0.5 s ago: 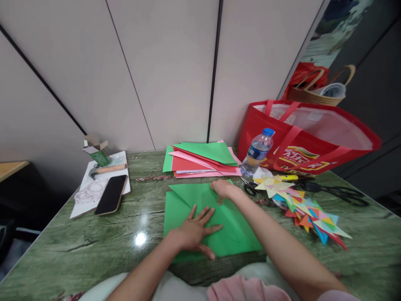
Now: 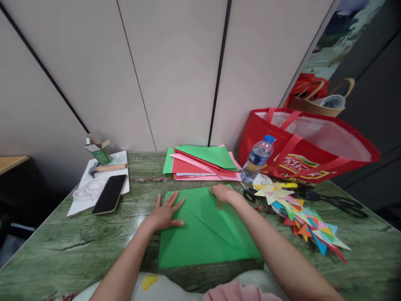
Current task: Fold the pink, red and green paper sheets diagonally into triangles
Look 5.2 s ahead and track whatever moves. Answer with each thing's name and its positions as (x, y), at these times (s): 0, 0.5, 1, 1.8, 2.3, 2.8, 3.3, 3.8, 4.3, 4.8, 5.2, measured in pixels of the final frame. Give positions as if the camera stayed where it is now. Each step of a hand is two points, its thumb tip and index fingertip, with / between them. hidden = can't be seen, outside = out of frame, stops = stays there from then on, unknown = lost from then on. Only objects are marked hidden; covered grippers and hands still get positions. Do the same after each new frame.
green paper sheet: (216, 212) (213, 211) (214, 204) (228, 113) (215, 156) stops
green paper sheet: (191, 244) (191, 244) (191, 244) (191, 244) (191, 244) (205, 220) (203, 223) (203, 222) (204, 218) stops
left hand: (183, 224)/(183, 200) (174, 210)/(168, 189) (174, 210)/(166, 190) (171, 213)/(175, 193) (170, 214)/(173, 190) (170, 207)/(171, 188) (169, 199)/(164, 192) (170, 198)/(164, 196) (165, 194)/(164, 193) (170, 191)/(168, 199) (175, 200)/(171, 199)
right hand: (222, 212)/(214, 197) (222, 211)/(212, 195) (208, 226)/(198, 211) (245, 111)/(235, 102) (203, 170)/(197, 167) (163, 268)/(162, 253) (171, 274)/(163, 255) (172, 267)/(164, 256) (178, 254)/(170, 241) (175, 269)/(170, 255) (167, 277)/(163, 248)

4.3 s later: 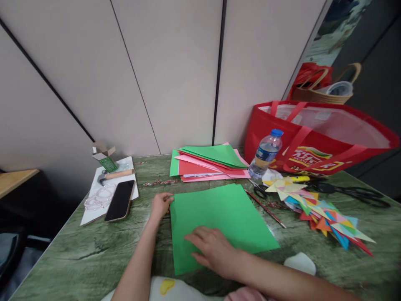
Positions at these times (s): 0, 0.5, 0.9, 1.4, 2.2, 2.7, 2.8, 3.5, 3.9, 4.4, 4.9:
green paper sheet: (218, 218) (219, 221) (220, 220) (220, 209) (220, 211) (218, 207) (218, 206) (215, 203) stops
left hand: (174, 197)/(173, 196) (179, 194)/(178, 201) (185, 201)/(181, 201) (181, 197)/(176, 193) (192, 205)/(203, 195) (196, 207)/(199, 197) (197, 208)/(197, 197) (192, 207)/(189, 194) stops
right hand: (194, 257)/(185, 243) (192, 272)/(186, 258) (185, 281)/(179, 252) (199, 221)/(193, 211) (214, 194)/(211, 194) (217, 189)/(214, 190) (217, 189)/(214, 190) (218, 187)/(216, 189) stops

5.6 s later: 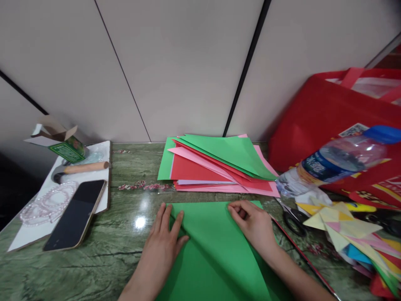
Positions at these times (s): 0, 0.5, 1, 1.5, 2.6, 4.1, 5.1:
green paper sheet: (226, 244) (225, 245) (226, 245) (226, 245) (229, 250) (240, 261) (228, 249)
left hand: (184, 233)/(182, 214) (185, 233)/(182, 214) (185, 233)/(182, 214) (186, 234)/(182, 214) (186, 242)/(183, 210) outside (173, 238)/(163, 202)
right hand: (231, 207)/(230, 210) (231, 208)/(231, 211) (237, 216)/(228, 210) (237, 218)/(228, 210) (234, 220)/(225, 214) (234, 253)/(223, 211) (234, 253)/(226, 211)

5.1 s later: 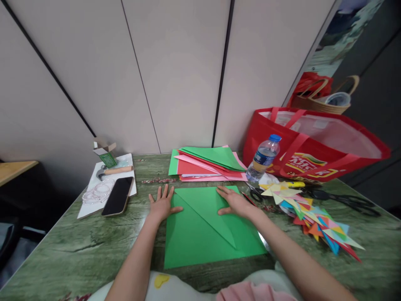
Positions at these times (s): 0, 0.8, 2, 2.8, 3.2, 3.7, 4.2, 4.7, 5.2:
green paper sheet: (216, 212) (218, 209) (211, 124) (217, 156) stops
green paper sheet: (194, 242) (194, 242) (194, 242) (213, 219) (217, 223) (216, 224) (223, 221) (220, 218) (219, 213)
left hand: (182, 208)/(174, 188) (182, 208)/(174, 187) (174, 213)/(175, 197) (176, 200)/(178, 196) (175, 202)/(174, 199) (173, 201)/(175, 195) (193, 210)/(195, 204) (188, 223)/(193, 206) (187, 215)/(191, 202)
right hand: (221, 215)/(215, 191) (217, 239)/(217, 232) (235, 138)/(226, 135) (190, 279)/(174, 254) (197, 249)/(182, 232) (210, 213)/(203, 209) (213, 206)/(210, 205) (217, 203)/(213, 200) (215, 196)/(211, 195)

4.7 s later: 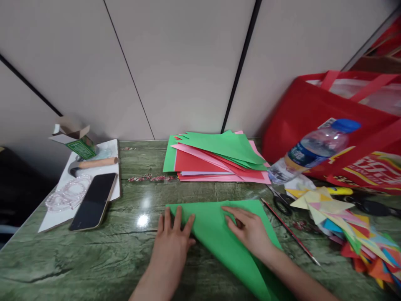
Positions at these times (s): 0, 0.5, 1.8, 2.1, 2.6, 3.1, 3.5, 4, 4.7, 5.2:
green paper sheet: (231, 239) (230, 232) (225, 226) (226, 227) (226, 226) (226, 224) (225, 224) (224, 222) (224, 221) (226, 222)
left hand: (186, 240)/(193, 216) (185, 228)/(192, 210) (185, 235)/(189, 211) (185, 235)/(189, 210) (184, 234)/(189, 210) (178, 232)/(188, 209) (177, 231)/(187, 210) (176, 230)/(187, 209) (175, 227)/(186, 209) (182, 229)/(187, 209)
right hand: (227, 217)/(221, 210) (225, 206)/(218, 202) (225, 207)/(219, 201) (226, 206)/(220, 201) (225, 206)/(221, 199) (227, 203)/(221, 199) (227, 203)/(221, 196) (227, 202)/(220, 197) (228, 203)/(220, 197) (224, 208)/(221, 198)

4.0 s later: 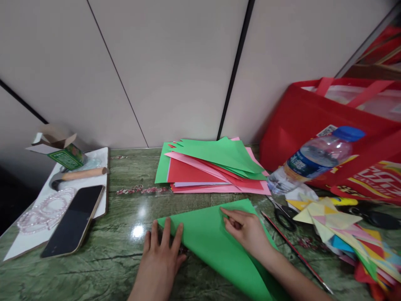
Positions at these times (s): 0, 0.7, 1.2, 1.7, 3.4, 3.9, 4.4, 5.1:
green paper sheet: (223, 240) (223, 239) (226, 243) (238, 253) (234, 261) (233, 260) (229, 251) (228, 93)
left hand: (169, 251)/(182, 226) (167, 248)/(181, 225) (175, 251)/(181, 226) (197, 278)/(193, 231) outside outside (163, 259)/(152, 220) (160, 261)/(151, 221)
right hand: (225, 218)/(218, 211) (226, 219)/(217, 211) (222, 224)/(219, 212) (217, 240)/(222, 222) unknown

